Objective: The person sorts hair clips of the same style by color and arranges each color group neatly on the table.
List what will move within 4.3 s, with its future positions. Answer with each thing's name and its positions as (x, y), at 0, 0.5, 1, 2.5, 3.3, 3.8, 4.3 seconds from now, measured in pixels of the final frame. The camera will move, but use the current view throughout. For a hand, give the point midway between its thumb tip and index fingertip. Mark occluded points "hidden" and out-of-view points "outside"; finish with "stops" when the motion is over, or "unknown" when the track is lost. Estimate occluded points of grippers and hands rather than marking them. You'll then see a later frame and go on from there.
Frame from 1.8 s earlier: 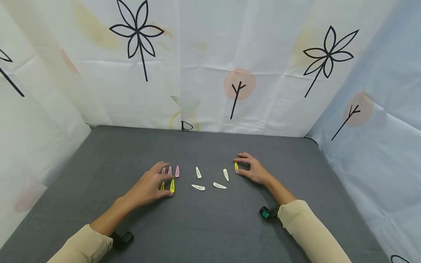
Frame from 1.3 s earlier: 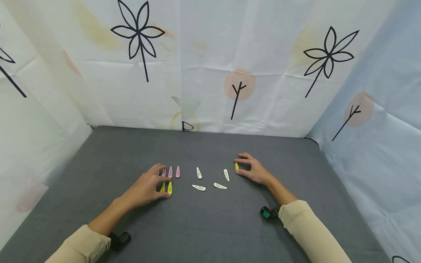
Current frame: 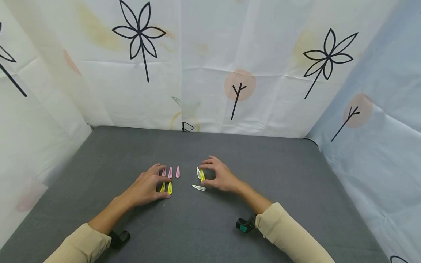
yellow hair clip: (202, 176) (180, 188) hidden (179, 189) stops
right hand: (200, 177) (176, 189) unknown

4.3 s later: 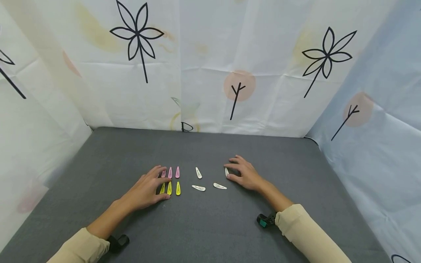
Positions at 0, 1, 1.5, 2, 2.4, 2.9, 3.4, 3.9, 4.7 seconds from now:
white hair clip: (199, 188) (199, 188) (199, 189) (189, 190) stops
white hair clip: (199, 173) (199, 173) (199, 173) (199, 173) (199, 173) (199, 173) (199, 173) (199, 174) (199, 182)
left hand: (168, 190) (194, 196) (198, 191) (189, 192) (185, 193) (187, 192) (190, 189) (198, 176) (198, 184)

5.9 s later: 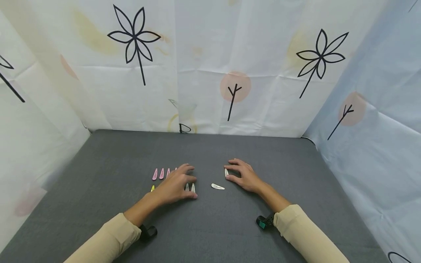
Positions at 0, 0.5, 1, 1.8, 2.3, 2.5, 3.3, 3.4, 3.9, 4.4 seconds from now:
white hair clip: (218, 187) (218, 187) (218, 187) (213, 188) (201, 191) stops
white hair clip: (226, 173) (227, 173) (227, 173) (227, 173) (227, 173) (226, 173) (222, 177) (219, 179) (209, 189) (209, 189)
left hand: (196, 190) (213, 192) (217, 193) (214, 190) (202, 193) stops

